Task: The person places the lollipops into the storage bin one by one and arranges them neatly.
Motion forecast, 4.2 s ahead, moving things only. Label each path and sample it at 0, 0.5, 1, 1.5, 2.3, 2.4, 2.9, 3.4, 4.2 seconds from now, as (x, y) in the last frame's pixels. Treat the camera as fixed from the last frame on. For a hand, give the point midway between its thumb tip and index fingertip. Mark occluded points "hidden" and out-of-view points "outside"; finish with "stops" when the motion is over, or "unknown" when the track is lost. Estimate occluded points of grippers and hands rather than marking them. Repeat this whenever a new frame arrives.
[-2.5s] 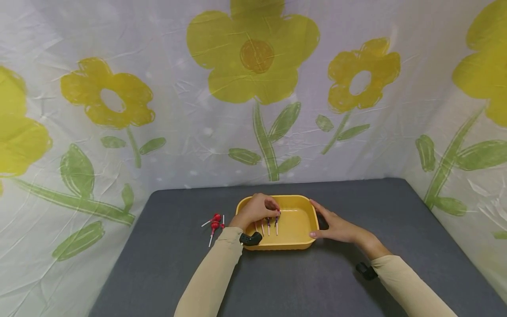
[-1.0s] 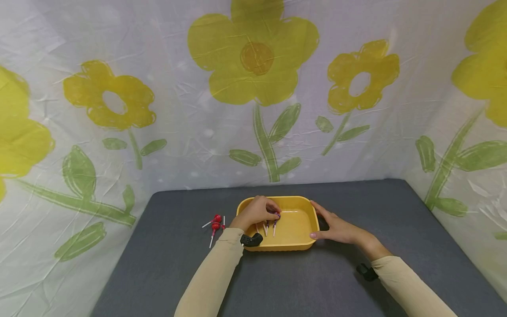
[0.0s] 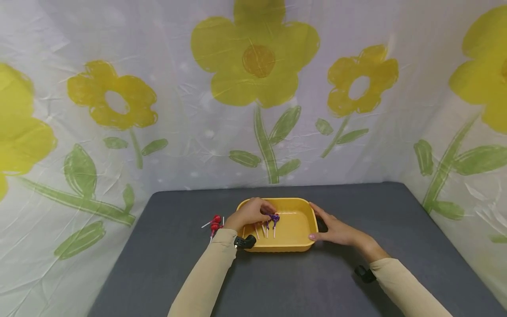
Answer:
left hand: (269, 215) (269, 212) (254, 205) (232, 207) (210, 216) (210, 217) (213, 218) (213, 219) (213, 212)

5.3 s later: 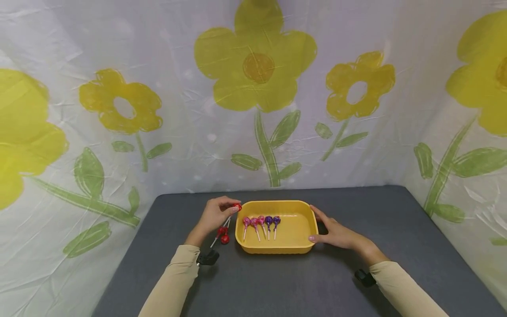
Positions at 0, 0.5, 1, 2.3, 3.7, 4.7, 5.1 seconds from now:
red lollipop: (238, 208) (249, 208) (261, 207) (283, 206) (285, 217) stops
left hand: (236, 205) (247, 206) (259, 205) (280, 204) (282, 214) (285, 217) (285, 218)

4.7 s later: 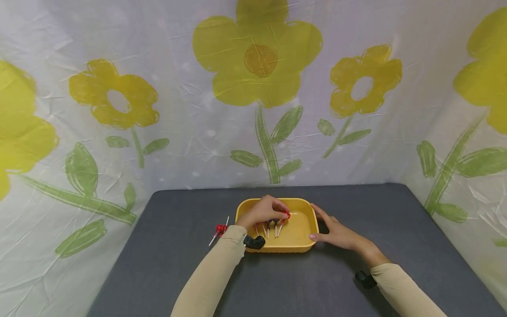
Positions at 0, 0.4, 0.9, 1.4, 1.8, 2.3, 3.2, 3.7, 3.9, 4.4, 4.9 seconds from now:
left hand: (285, 215) (285, 216) (285, 217) (284, 219) (283, 217) (277, 212) (275, 216) (275, 214) (274, 214) (273, 214) (281, 215)

